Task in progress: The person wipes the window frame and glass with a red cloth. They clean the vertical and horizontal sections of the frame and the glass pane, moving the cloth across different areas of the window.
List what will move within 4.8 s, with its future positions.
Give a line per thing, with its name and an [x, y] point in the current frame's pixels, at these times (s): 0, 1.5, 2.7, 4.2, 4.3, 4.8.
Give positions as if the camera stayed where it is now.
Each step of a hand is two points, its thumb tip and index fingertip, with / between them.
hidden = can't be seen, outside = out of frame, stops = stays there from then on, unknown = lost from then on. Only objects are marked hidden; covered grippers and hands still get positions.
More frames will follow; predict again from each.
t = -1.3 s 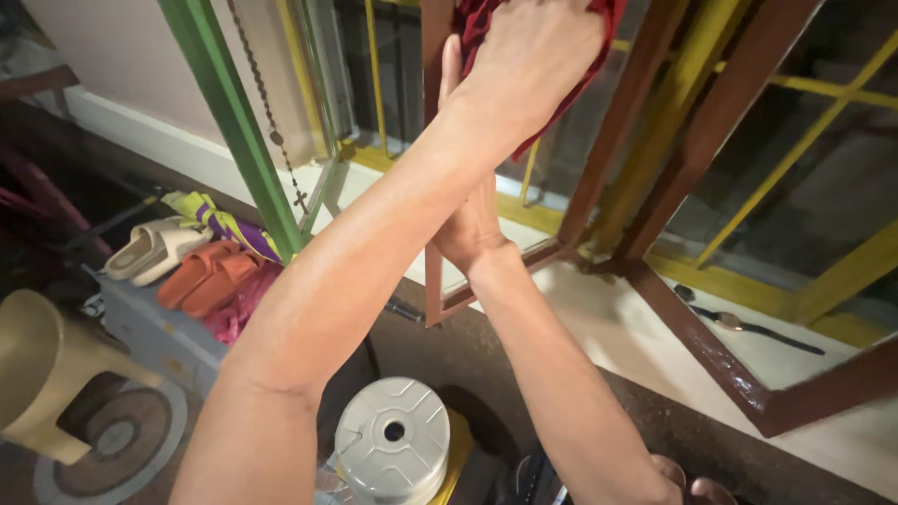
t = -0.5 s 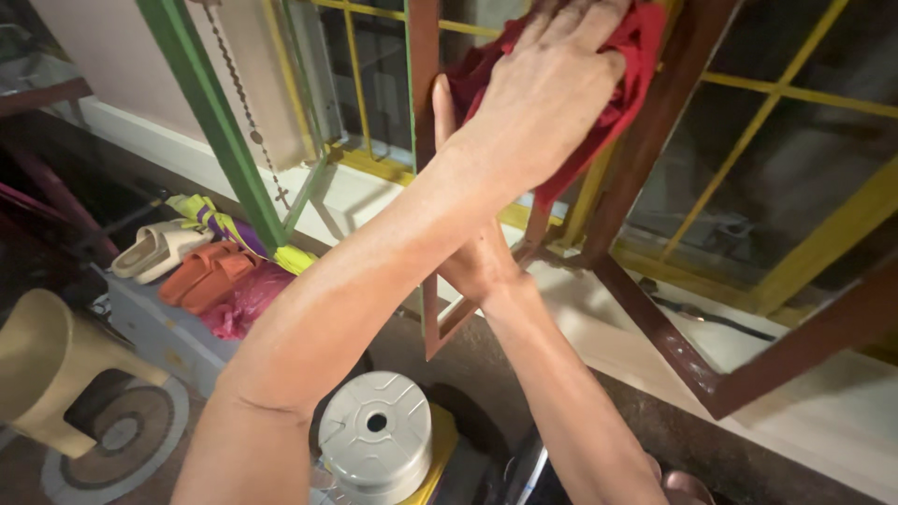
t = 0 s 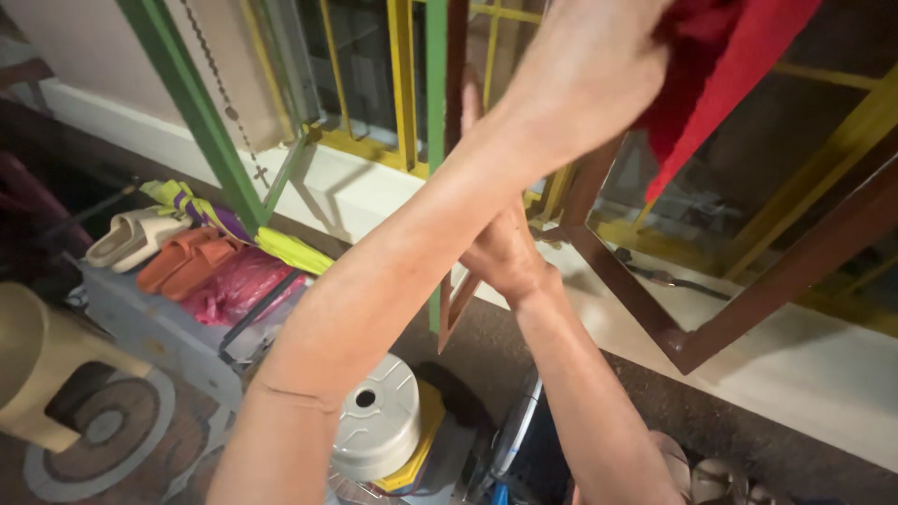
red cloth: [716, 63] [417, 199] [417, 208] [505, 186] [513, 155] [513, 80]
green-framed glass window sash: [470, 140] [446, 101] [475, 87] [524, 93] [537, 84] [541, 71]
left hand: [655, 33]/outside [419, 186]/[435, 177] [411, 183]/[471, 177] [491, 220]/[501, 196] [507, 179]/[501, 172] [517, 96]/[555, 7]
right hand: [425, 210]/[464, 115] [432, 200]/[438, 161] [461, 183]/[496, 156] [493, 232]/[541, 206] [507, 241]/[557, 214] [524, 229]/[558, 213]

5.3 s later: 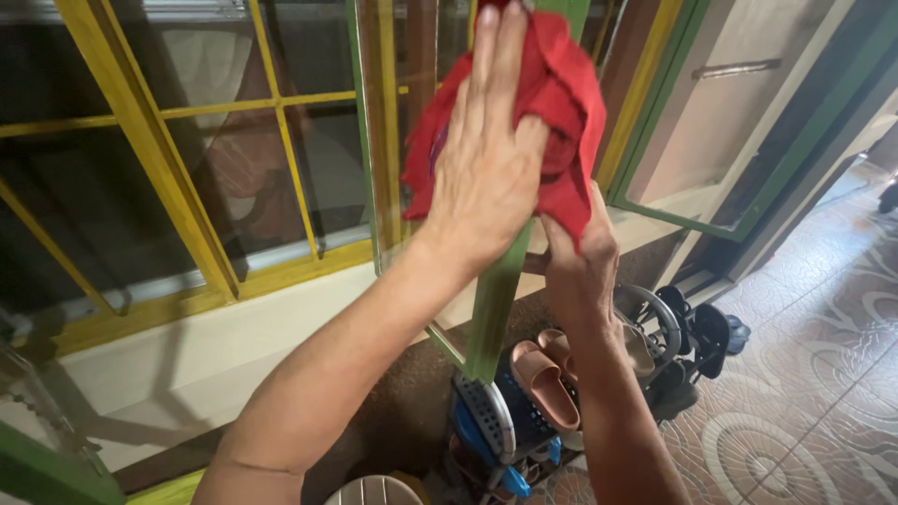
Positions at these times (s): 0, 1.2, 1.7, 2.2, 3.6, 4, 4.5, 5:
red cloth: [512, 119] hidden hidden [526, 132] [490, 269] [482, 299] [482, 338] [477, 368]
green-framed glass window sash: [456, 147] [465, 144] [450, 165] [456, 186] [455, 219] stops
right hand: [545, 209]/[546, 172] [569, 98]/[602, 22] [560, 133]/[570, 84] [559, 208]/[595, 174] [566, 217]/[531, 192] [524, 217]/[520, 188] [515, 222]/[524, 186] [516, 228]/[528, 191]

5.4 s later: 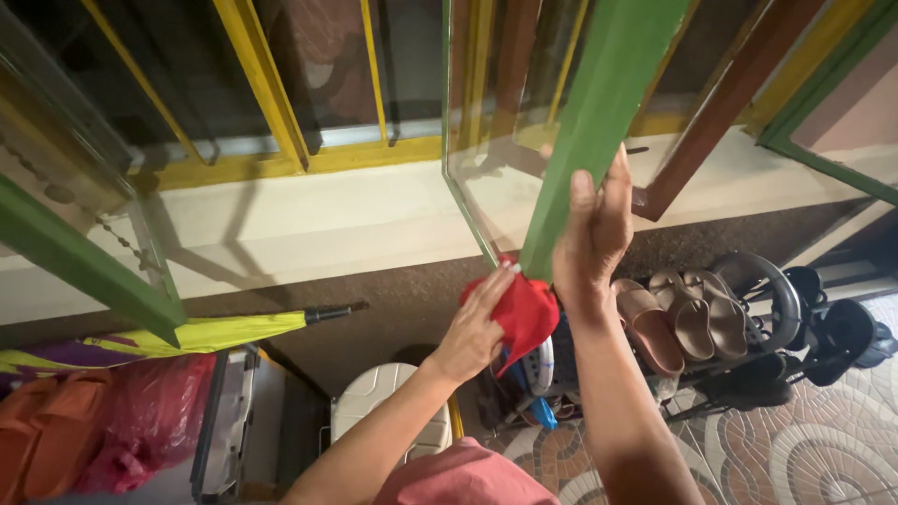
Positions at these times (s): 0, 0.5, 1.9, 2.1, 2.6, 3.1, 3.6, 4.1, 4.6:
red cloth: [516, 311] [474, 274] [465, 211] [450, 168] [500, 225] [490, 147] [509, 134] [517, 125] [474, 89]
green-framed glass window sash: [540, 112] [539, 95] [558, 51] [556, 50] [546, 59] [534, 56] [545, 47] [536, 32] [553, 19]
left hand: [502, 338]/[494, 335] [469, 258]/[474, 230] [492, 182]/[496, 177] [474, 157]/[467, 131] [523, 235]/[531, 200] [524, 165]/[507, 124] [503, 128]/[517, 79] [490, 101]/[533, 71] [494, 81]/[475, 38]
right hand: [581, 178]/[606, 132] [572, 204]/[621, 161] [495, 265]/[490, 234] [494, 265]/[493, 231] [483, 267]/[499, 227] [489, 247]/[512, 205] [496, 220]/[527, 175] [490, 196]/[517, 129] [491, 183]/[495, 130]

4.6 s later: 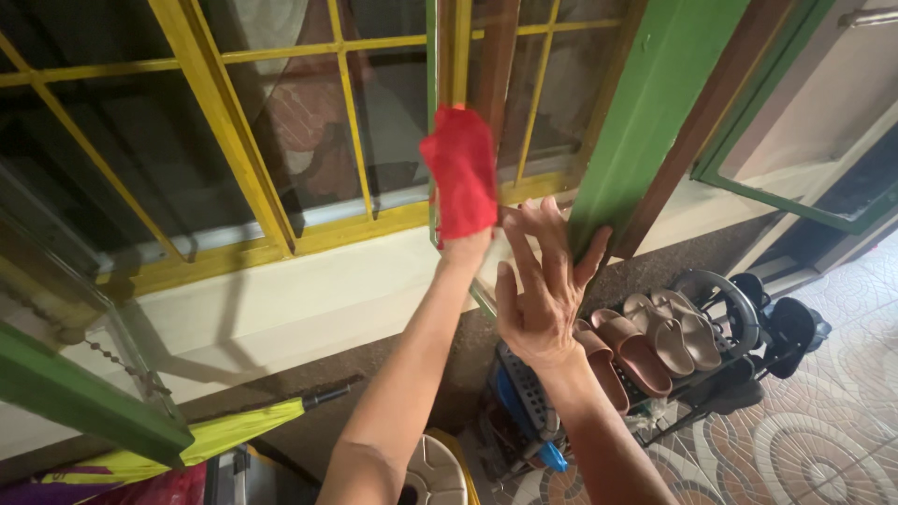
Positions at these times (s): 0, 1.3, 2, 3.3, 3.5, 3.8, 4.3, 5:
red cloth: [462, 171] [506, 220] [570, 202] [589, 118] [592, 116] [592, 128] [589, 123] [631, 22]
green-framed glass window sash: [547, 126] [547, 118] [570, 118] [558, 129] stops
left hand: [480, 164]/[456, 128] [533, 224]/[526, 178] [609, 204]/[593, 157] [594, 162]/[608, 131] [595, 153]/[599, 124] [581, 166]/[583, 113] [628, 176]/[611, 149] [668, 78]/[668, 31]
right hand: [510, 264]/[511, 220] [541, 259]/[540, 226] [605, 242]/[612, 203] [595, 175]/[618, 124] [588, 176]/[618, 120] [590, 184]/[611, 119] [638, 190]/[677, 137] [640, 139]/[700, 59]

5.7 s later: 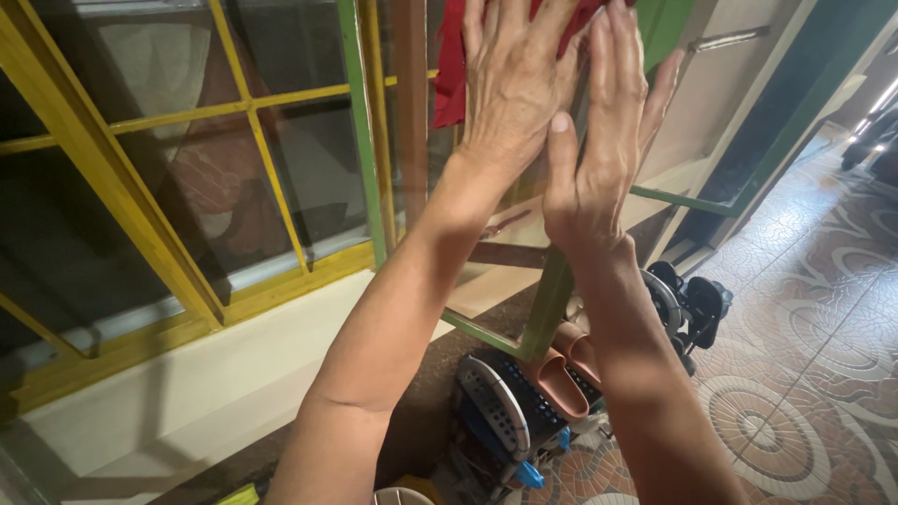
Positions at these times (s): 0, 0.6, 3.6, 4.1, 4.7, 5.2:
red cloth: [505, 28] outside hidden hidden outside outside
green-framed glass window sash: [484, 161] [487, 135] [504, 77] [511, 85] [517, 96] [500, 112]
left hand: [586, 31]/outside outside unknown
right hand: [558, 113]/[602, 25] [560, 57]/outside outside [455, 4]/outside [459, 19]/outside [451, 32]/outside

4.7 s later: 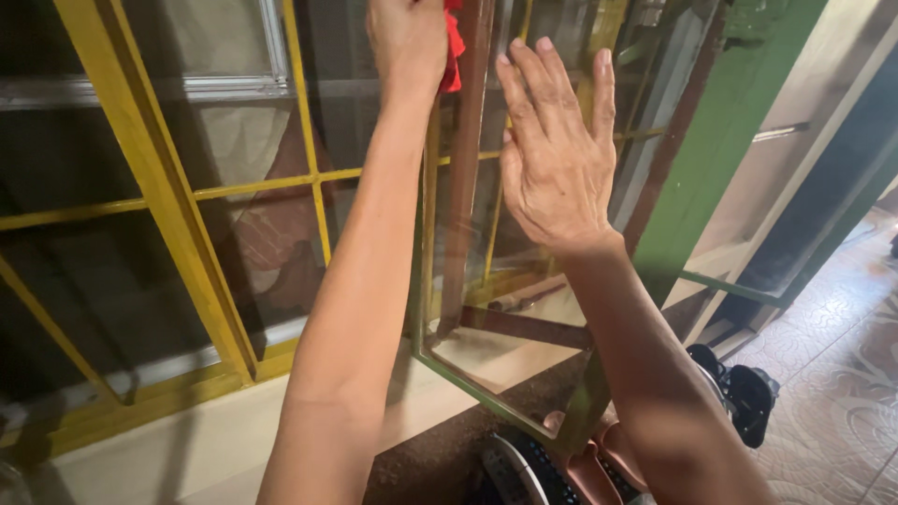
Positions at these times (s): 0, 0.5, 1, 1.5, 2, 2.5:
red cloth: [446, 42] [414, 89] [410, 127] [406, 177] [401, 245] [396, 306]
green-framed glass window sash: [568, 203] [551, 215] [539, 233] [540, 245] [535, 259] [535, 256]
left hand: outside [432, 87]/[394, 56] [425, 159]/[400, 118] [423, 216]/[397, 182] [418, 273]/[391, 248] [412, 332]/[385, 306]
right hand: [517, 134]/[508, 55] [508, 144]/[498, 71] [443, 194]/[415, 135] [432, 248]/[412, 199] [425, 308]/[407, 262] [421, 359]/[401, 315]

